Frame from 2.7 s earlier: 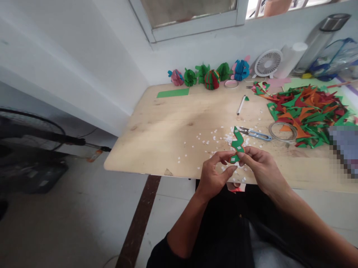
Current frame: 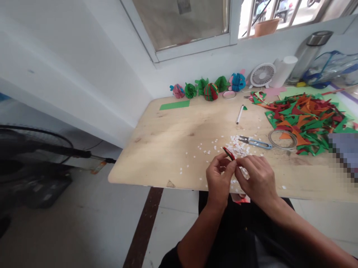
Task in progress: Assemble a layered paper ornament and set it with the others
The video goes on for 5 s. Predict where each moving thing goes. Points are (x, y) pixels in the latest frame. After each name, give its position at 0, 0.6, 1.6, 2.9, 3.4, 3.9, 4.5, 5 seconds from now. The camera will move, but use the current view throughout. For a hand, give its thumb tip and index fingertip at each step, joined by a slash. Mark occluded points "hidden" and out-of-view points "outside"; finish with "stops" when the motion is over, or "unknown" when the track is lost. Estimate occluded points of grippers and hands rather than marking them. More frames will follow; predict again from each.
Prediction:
layered orange and green paper ornament: (230, 155) (230, 155) (236, 168) (237, 177) (242, 186) (240, 174) (240, 170) (239, 167)
left hand: (236, 162)/(232, 155) (230, 162)/(232, 159) (232, 159)/(232, 156) (226, 155)/(226, 153) (238, 166)/(240, 165) (243, 178)/(239, 178) (246, 183)/(242, 181) (245, 181)/(242, 179)
right hand: (237, 164)/(236, 168) (234, 168)/(232, 168) (235, 167)/(239, 173) (234, 173)/(241, 182) (236, 180)/(242, 187) (241, 175)/(242, 179) (242, 172)/(241, 174) (242, 172)/(241, 171)

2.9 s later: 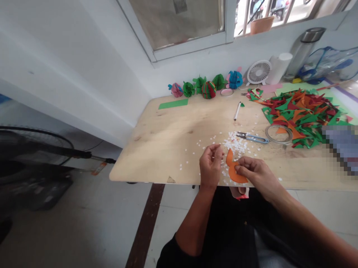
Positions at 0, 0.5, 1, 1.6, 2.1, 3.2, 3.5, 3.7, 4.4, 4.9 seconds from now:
layered orange and green paper ornament: (234, 169) (239, 178) (238, 167) (237, 163) (237, 160) (232, 164) (230, 163) (231, 163) (235, 162) (233, 165)
left hand: (224, 149)/(224, 148) (235, 158)/(237, 158) (240, 171)/(237, 171) (243, 175)/(239, 173) (243, 173)/(239, 171) (238, 166)/(235, 159) (236, 163)/(235, 159) (236, 163)/(235, 159) (236, 162)/(235, 157) (239, 160)/(236, 156)
right hand: (231, 166)/(238, 174) (234, 172)/(239, 179) (238, 167)/(240, 172) (240, 165)/(239, 167) (239, 164)/(239, 164) (235, 164)/(232, 165) (233, 166)/(229, 163) (233, 167)/(229, 165) (239, 164)/(234, 158) (241, 164)/(238, 167)

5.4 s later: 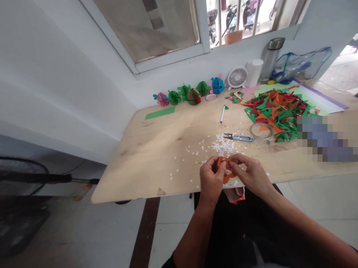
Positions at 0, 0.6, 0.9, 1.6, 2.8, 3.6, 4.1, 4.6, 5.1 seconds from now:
layered orange and green paper ornament: (225, 168) (229, 169) (232, 171) (232, 175) (230, 164) (228, 159) (228, 159) (224, 156) (223, 153)
left hand: (226, 163)/(227, 164) (224, 162)/(218, 149) (225, 164)/(228, 160) (225, 164)/(228, 160) (211, 158)/(213, 157) (221, 164)/(213, 153) (220, 164)/(216, 154) (217, 161)/(214, 152) (228, 165)/(229, 162)
right hand: (230, 163)/(227, 166) (233, 161)/(229, 163) (232, 163)/(227, 163) (233, 166)/(224, 164) (233, 158)/(231, 160) (234, 154)/(231, 152) (234, 155)/(231, 154) (233, 160)/(231, 164) (232, 163)/(229, 164)

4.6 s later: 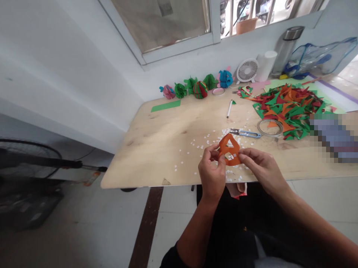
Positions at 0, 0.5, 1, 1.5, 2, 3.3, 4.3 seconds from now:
left hand: (222, 155)/(220, 146) (233, 159)/(235, 157) (231, 158)/(234, 158) (213, 156)/(216, 156) (206, 158)/(208, 153) (231, 158)/(228, 157) (233, 161)/(230, 156)

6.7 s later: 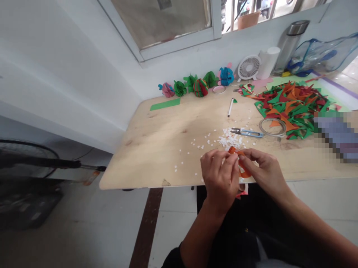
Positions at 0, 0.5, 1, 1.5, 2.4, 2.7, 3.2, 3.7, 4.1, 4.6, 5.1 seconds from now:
layered orange and green paper ornament: (239, 162) (239, 168) (240, 169) (239, 168) (240, 169) (241, 169) (241, 163) (241, 161) (239, 162) (239, 163) (230, 158)
left hand: (233, 161)/(238, 156) (233, 156)/(236, 155) (233, 157)/(236, 158) (232, 157)/(235, 157) (230, 156)/(235, 160) (229, 156)/(232, 157) (206, 156)/(207, 155) (206, 156)/(208, 153) (229, 156)/(225, 151) (233, 158)/(230, 153) (223, 153)/(221, 155)
right hand: (240, 156)/(235, 159) (239, 160)/(233, 160) (240, 162)/(234, 160) (241, 161)/(234, 159) (242, 161)/(231, 158) (241, 159)/(232, 159) (241, 153)/(236, 154) (242, 151)/(238, 152) (239, 151)/(235, 151) (239, 153)/(236, 154) (237, 160)/(234, 161)

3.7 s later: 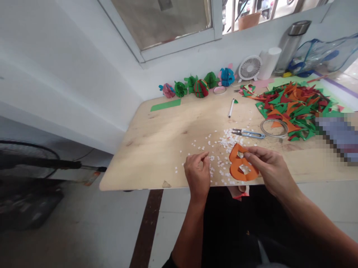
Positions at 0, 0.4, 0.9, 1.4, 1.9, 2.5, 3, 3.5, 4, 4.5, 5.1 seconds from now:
layered orange and green paper ornament: (243, 163) (241, 163) (241, 165) (232, 159) (234, 154) (235, 159) (234, 157) (235, 158) (233, 150) (230, 155) (234, 159)
left hand: (207, 157)/(209, 154) (230, 157)/(226, 152) (234, 160)/(232, 154) (224, 155)/(222, 156) (234, 162)/(238, 158) (232, 158)/(236, 162) (218, 164)/(220, 162) (227, 166)/(226, 158) (239, 166)/(235, 156) (233, 157)/(227, 155) (229, 160)/(229, 157)
right hand: (244, 153)/(239, 153) (241, 153)/(236, 153) (241, 154)/(238, 156) (239, 162)/(235, 162) (240, 161)/(236, 165) (241, 163)/(234, 165) (242, 159)/(237, 158) (244, 159)/(238, 156) (239, 166)/(233, 158) (238, 168)/(233, 164) (242, 162)/(235, 161)

